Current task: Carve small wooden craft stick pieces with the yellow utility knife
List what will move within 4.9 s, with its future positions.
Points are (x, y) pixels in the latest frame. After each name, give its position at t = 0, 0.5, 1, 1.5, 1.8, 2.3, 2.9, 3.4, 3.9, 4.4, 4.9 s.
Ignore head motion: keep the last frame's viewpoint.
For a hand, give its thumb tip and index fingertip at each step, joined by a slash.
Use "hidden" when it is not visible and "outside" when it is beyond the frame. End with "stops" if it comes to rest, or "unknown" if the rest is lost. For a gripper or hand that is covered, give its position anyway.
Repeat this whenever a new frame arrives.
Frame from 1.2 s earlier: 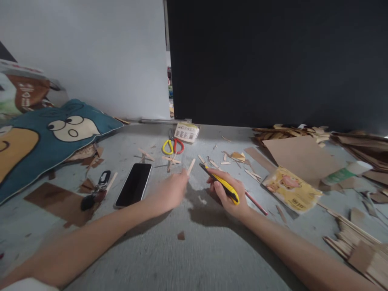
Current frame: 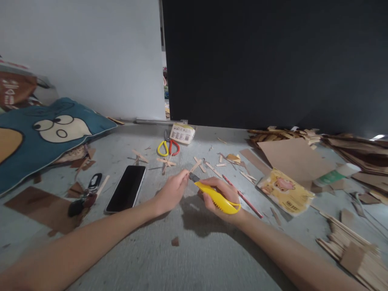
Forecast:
yellow utility knife: (214, 195) (214, 193) (217, 189) (218, 187) (220, 187) (220, 186) (218, 190) (219, 189) (220, 186) (222, 183) (246, 170)
right hand: (204, 194)/(200, 185) (203, 191)/(200, 184) (205, 185)/(197, 181) (205, 182)/(198, 180) (207, 182)/(199, 179) (208, 182)/(201, 179) (205, 185)/(198, 183) (207, 184)/(200, 181) (209, 183)/(201, 181) (212, 180)/(205, 178) (237, 167)/(230, 167)

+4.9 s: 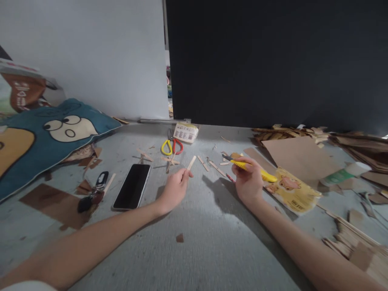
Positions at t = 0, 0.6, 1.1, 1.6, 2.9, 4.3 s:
yellow utility knife: (250, 168) (228, 175) (224, 177) (235, 182) (228, 188) (233, 183)
small wooden craft stick: (190, 165) (207, 181) (204, 182) (195, 166) (204, 173) (198, 169)
left hand: (189, 172)/(192, 179) (200, 181)/(204, 186) (203, 183)/(202, 191) (198, 174)/(196, 175) (197, 179)/(198, 189) (194, 177)/(195, 186)
right hand: (240, 165)/(234, 165) (212, 171)/(216, 171) (211, 174)/(213, 168) (223, 173)/(217, 166) (208, 183)/(205, 184) (217, 175)/(213, 178)

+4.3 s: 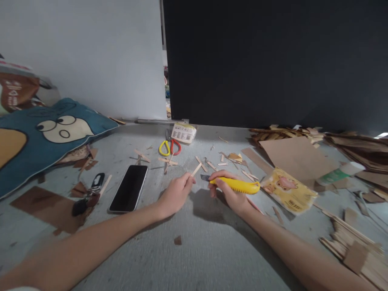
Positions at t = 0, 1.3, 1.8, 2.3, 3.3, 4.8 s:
yellow utility knife: (232, 184) (240, 171) (226, 184) (225, 183) (227, 183) (239, 182)
right hand: (216, 176)/(211, 179) (222, 167)/(219, 169) (207, 179)/(204, 183) (208, 178)/(205, 181) (209, 177)/(205, 179) (214, 174)/(210, 177)

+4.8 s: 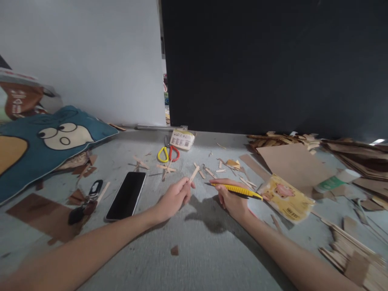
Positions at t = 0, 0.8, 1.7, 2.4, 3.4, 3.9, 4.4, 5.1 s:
yellow utility knife: (236, 190) (232, 201) (226, 204) (235, 190) (224, 177) (219, 181) stops
small wooden craft stick: (194, 175) (196, 179) (195, 178) (196, 191) stops
left hand: (192, 181)/(194, 190) (194, 184)/(193, 188) (193, 183)/(194, 188) (195, 197)/(191, 207) (194, 200)/(199, 195) (194, 200)/(200, 181) (194, 200)/(199, 184) (195, 199)/(198, 179)
right hand: (212, 181)/(208, 184) (210, 186)/(205, 186) (206, 189)/(201, 188) (215, 175)/(212, 179) (207, 180)/(214, 176) (202, 185)/(208, 186) (202, 185)/(208, 186) (205, 182)/(208, 187)

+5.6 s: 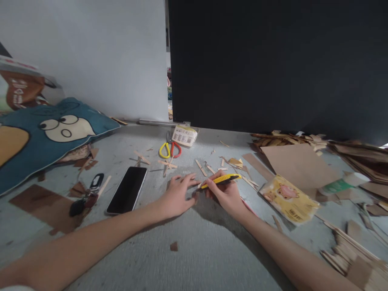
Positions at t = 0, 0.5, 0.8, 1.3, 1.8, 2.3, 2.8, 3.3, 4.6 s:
yellow utility knife: (219, 180) (218, 179) (219, 177) (221, 176) (220, 175) (218, 176) (217, 176) (220, 187) (215, 204)
small wooden craft stick: (198, 188) (198, 189) (198, 188) (197, 189) (198, 187) (198, 187) (197, 186) (190, 181) (194, 176)
left hand: (196, 196)/(200, 177) (197, 199)/(201, 179) (198, 201)/(201, 179) (199, 202)/(202, 179) (200, 202)/(204, 179) (198, 203)/(202, 177) (196, 202)/(200, 177) (190, 191)/(197, 171) (192, 178)/(194, 180)
right hand: (206, 179)/(210, 185) (202, 178)/(209, 183) (200, 175)/(207, 189) (205, 173)/(210, 188) (206, 172)/(208, 184) (205, 173)/(206, 186) (204, 173)/(206, 184) (204, 180)/(201, 183) (201, 195)/(199, 184)

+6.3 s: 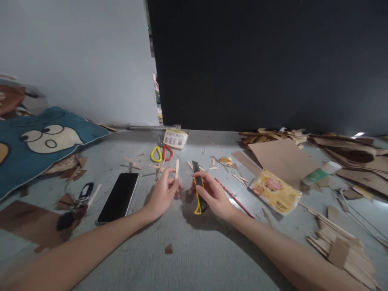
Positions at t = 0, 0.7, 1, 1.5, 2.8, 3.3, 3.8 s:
right hand: (197, 185)/(190, 177) (193, 193)/(184, 176) (193, 193)/(185, 176) (193, 197)/(184, 178) (192, 199)/(184, 179) (194, 192)/(187, 175) (196, 187)/(189, 175)

